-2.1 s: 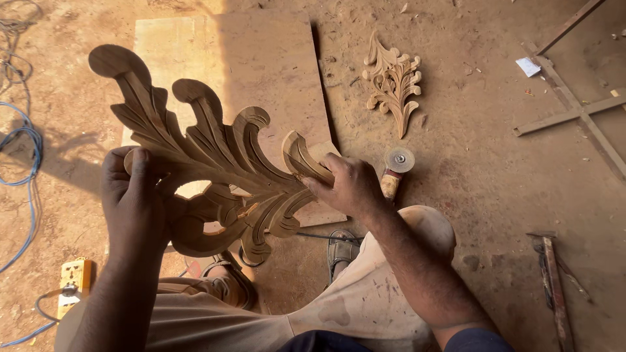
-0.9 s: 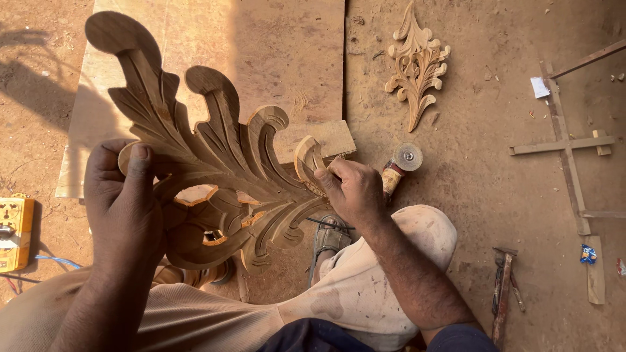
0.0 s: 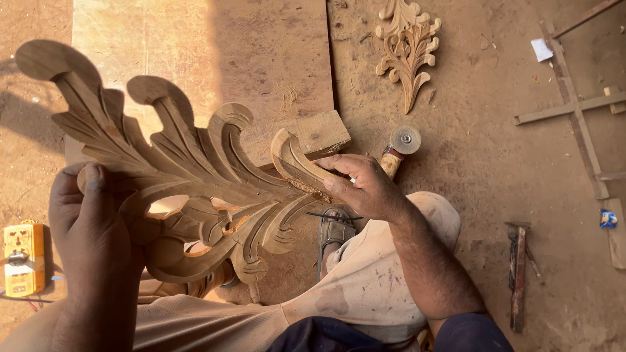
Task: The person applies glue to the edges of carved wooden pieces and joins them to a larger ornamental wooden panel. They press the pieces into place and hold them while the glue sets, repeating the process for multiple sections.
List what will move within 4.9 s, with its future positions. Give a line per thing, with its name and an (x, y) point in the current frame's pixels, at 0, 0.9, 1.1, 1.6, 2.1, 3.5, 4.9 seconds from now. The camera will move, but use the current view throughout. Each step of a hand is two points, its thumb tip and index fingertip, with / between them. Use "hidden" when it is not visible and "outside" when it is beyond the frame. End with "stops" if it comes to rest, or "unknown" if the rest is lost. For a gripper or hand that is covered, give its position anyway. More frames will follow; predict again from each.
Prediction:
large carved wooden panel: (191, 181) (204, 181) (226, 187) (259, 201) (282, 171) (264, 158) (237, 162)
left hand: (89, 167)/(108, 169) (80, 177)/(113, 183) (112, 181)/(142, 176) (182, 187)/(210, 188) (245, 226)/(239, 215) (242, 210)/(200, 191) (272, 183)/(250, 144)
right hand: (326, 181)/(313, 163) (344, 175)/(326, 151) (376, 188)/(346, 146) (346, 183)/(356, 154) (381, 134)/(372, 133) (345, 152)/(340, 142) (305, 174)/(302, 147)

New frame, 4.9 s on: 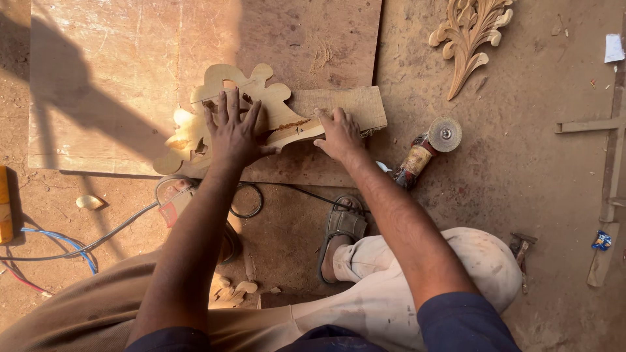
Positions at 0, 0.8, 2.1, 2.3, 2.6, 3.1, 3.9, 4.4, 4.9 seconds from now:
large carved wooden panel: (235, 119) (239, 118) (222, 146) (222, 149) stops
small white glue bottle: (382, 167) (384, 178) (313, 134) (307, 136) (302, 136) (298, 138) (297, 137) (303, 135) (311, 133)
left hand: (277, 156)/(255, 100) (283, 162)/(263, 106) (278, 179)/(256, 122) stops
right hand: (315, 147)/(318, 113) (379, 187)/(399, 186) (326, 136)/(310, 121) (319, 134)/(303, 124) (314, 133)/(299, 124) (310, 133)/(297, 127) (310, 133)/(295, 126) (318, 130)/(302, 123) (329, 128)/(312, 122)

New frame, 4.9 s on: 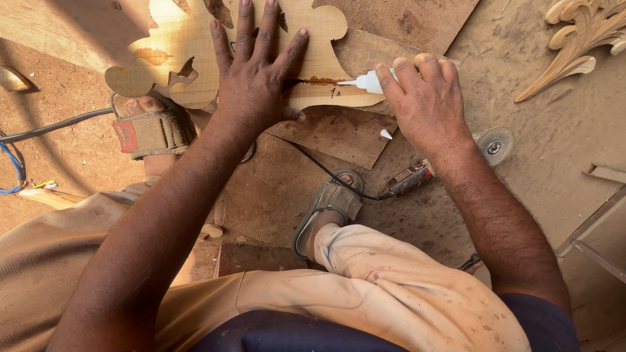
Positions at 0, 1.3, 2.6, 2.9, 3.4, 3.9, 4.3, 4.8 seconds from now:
large carved wooden panel: (237, 49) (223, 36) (239, 28) (241, 26) (234, 9) (239, 10) (236, 11) (241, 16)
small white glue bottle: (374, 82) (406, 85) (414, 132) (417, 133) (424, 132) stops
left hand: (301, 123)/(307, 31) (296, 114)/(306, 36) (290, 98)/(302, 34) (291, 96)/(304, 34) (292, 94)/(306, 24) (299, 86)/(309, 21) (308, 98)/(332, 15) (298, 98)/(324, 10)
right hand: (399, 88)/(382, 66) (415, 97)/(422, 71) (399, 134)/(416, 136) (400, 139)/(418, 143) (325, 105)/(346, 50) (325, 93)/(342, 53) (324, 93)/(342, 63) (324, 97)/(339, 64)

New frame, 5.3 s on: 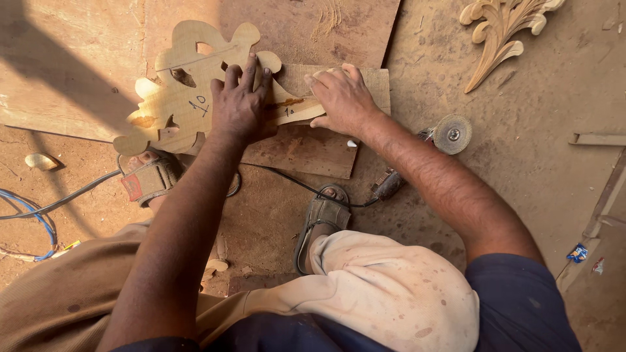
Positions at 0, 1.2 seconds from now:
large carved wooden panel: (210, 95) (223, 100)
left hand: (270, 131)/(265, 68) (285, 115)/(275, 64)
right hand: (312, 129)/(307, 76) (294, 121)/(271, 127)

